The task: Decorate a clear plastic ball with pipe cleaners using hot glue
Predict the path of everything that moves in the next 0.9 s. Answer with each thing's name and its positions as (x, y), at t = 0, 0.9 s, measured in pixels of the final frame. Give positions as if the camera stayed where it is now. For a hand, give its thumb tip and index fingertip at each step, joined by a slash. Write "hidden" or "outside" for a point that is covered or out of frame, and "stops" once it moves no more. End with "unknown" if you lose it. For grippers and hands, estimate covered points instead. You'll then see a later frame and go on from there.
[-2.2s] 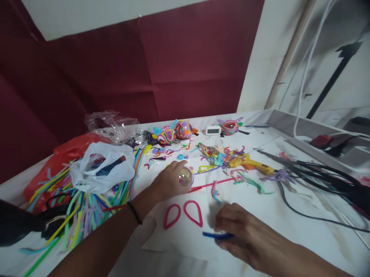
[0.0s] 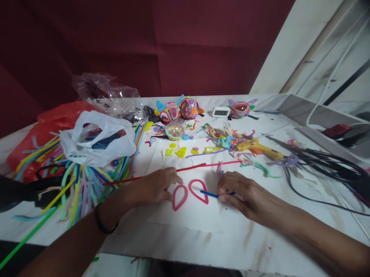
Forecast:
dark blue pipe cleaner: (216, 195) (222, 186)
pink teardrop pipe cleaner loop: (180, 197) (189, 199)
left hand: (172, 197)/(183, 189) (195, 199)/(202, 186)
right hand: (221, 195)/(222, 202) (227, 185)/(227, 189)

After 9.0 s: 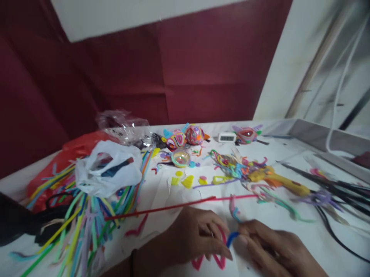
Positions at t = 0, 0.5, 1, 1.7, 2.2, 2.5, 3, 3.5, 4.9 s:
dark blue pipe cleaner: (235, 235) hidden hidden (243, 219) (240, 224) (241, 225) (241, 229) stops
left hand: (233, 255)/(228, 237) (231, 253)/(230, 239) (219, 227)/(222, 226) (193, 201)/(197, 197) (193, 199)/(195, 206) (193, 199)/(194, 206) (194, 200)/(196, 210) (202, 207)/(204, 216) unknown

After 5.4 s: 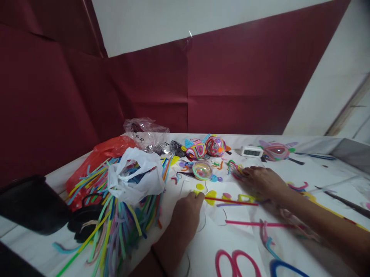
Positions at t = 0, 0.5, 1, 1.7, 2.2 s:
long red pipe cleaner: (206, 198) (205, 197) (203, 200) (193, 211) (194, 213)
left hand: (193, 203)/(201, 200) (193, 202)/(201, 201) (196, 203)/(199, 203) (224, 219)/(221, 224) (192, 214)/(199, 214)
right hand: (245, 176)/(246, 176) (254, 194)/(248, 190) (285, 250)/(271, 241) (291, 275)/(277, 258) outside/(284, 268)

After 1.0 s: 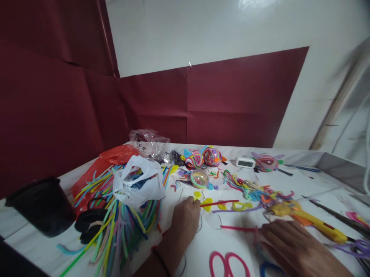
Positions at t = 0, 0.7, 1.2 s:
long red pipe cleaner: (201, 205) (191, 214) (192, 214)
left hand: (194, 209)/(197, 209) (219, 222)/(217, 227) (191, 215)/(196, 216)
right hand: (269, 245)/(259, 240) (278, 273)/(265, 258) outside/(270, 264)

